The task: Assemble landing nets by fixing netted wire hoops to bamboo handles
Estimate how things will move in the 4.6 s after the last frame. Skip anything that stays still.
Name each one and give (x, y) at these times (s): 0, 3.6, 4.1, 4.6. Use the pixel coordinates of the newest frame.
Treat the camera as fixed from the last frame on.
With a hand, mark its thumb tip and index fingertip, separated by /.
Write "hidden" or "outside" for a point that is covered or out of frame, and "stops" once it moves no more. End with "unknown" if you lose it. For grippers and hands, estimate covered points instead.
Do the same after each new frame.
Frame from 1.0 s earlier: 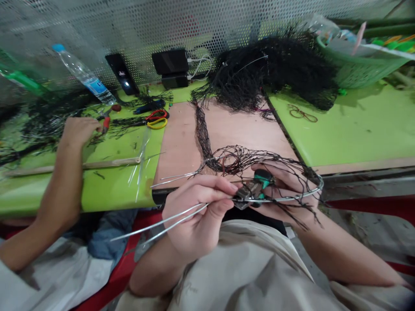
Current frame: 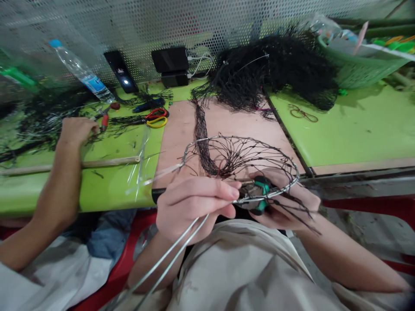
wire hoop with black net: (240, 168) (227, 160) (222, 157) (224, 155)
green-handled pliers: (258, 194) hidden hidden (314, 187)
left hand: (234, 203)/(231, 204) (251, 183)/(256, 177) (251, 184)/(260, 182) (244, 184)/(252, 186)

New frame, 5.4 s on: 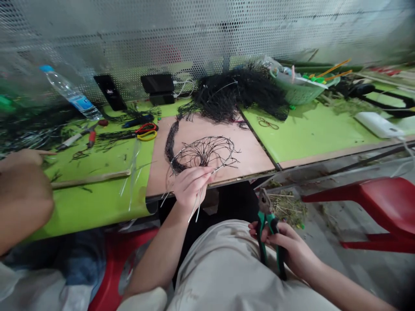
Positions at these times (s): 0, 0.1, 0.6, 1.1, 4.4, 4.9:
green-handled pliers: (268, 226) (266, 224) (231, 199) (221, 201) (222, 202) (225, 207)
left hand: (213, 177)/(212, 177) (212, 176)/(213, 176) (204, 184)/(202, 184) (199, 187)/(198, 189) unknown
right hand: (267, 238)/(267, 241) (272, 247)/(266, 244) (227, 210)/(223, 211) (219, 209)/(215, 207) (217, 212)/(222, 208) unknown

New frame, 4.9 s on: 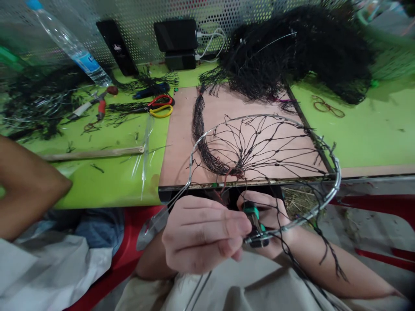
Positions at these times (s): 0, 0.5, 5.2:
wire hoop with black net: hidden (247, 164) (237, 132)

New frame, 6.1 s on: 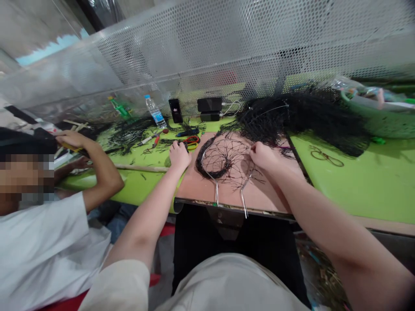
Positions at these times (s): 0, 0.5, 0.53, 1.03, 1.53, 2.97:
wire hoop with black net: (227, 161) (247, 150) (248, 149) (229, 139) (238, 141) (258, 134)
left hand: (192, 152)/(187, 145) (223, 145)/(220, 146) (225, 143)/(223, 145) (203, 129)/(207, 130) (209, 133)/(213, 133) (238, 149)/(233, 141)
right hand: (249, 151)/(250, 150) (273, 128)/(274, 128) (276, 127)/(276, 127) (279, 129)/(278, 133) (263, 130)/(263, 139) (288, 126)/(284, 135)

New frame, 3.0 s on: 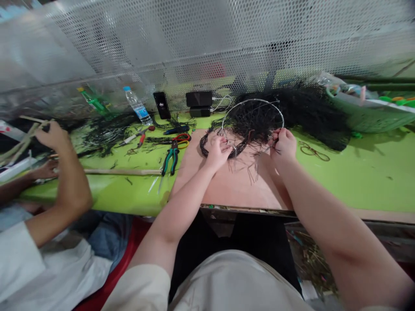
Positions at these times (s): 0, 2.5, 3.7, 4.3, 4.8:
wire hoop with black net: (252, 131) (242, 127) (239, 135) stops
right hand: (281, 124)/(276, 132) (257, 149)/(255, 142) (257, 140)/(261, 136) (259, 144)/(261, 137) (256, 142)/(262, 132)

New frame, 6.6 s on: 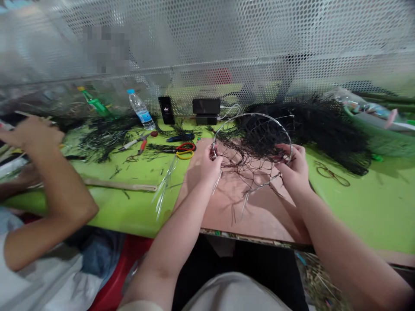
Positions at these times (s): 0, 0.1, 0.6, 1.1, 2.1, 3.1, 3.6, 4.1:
wire hoop with black net: (252, 149) (251, 150) (248, 150) (250, 151) (252, 156) (247, 155) (245, 153) (244, 154)
left hand: (221, 157)/(217, 148) (222, 157)/(218, 148) (219, 156)/(215, 148) (222, 149)/(213, 149) (152, 132)/(160, 122) (184, 116)/(185, 116) (193, 115)/(194, 116) (197, 139)/(201, 137)
right hand: (274, 164)/(275, 147) (273, 164)/(275, 147) (266, 162)/(273, 141) (267, 163)/(278, 139) (261, 157)/(270, 146) (261, 155)/(266, 149) (260, 156)/(265, 147) (259, 157)/(264, 148)

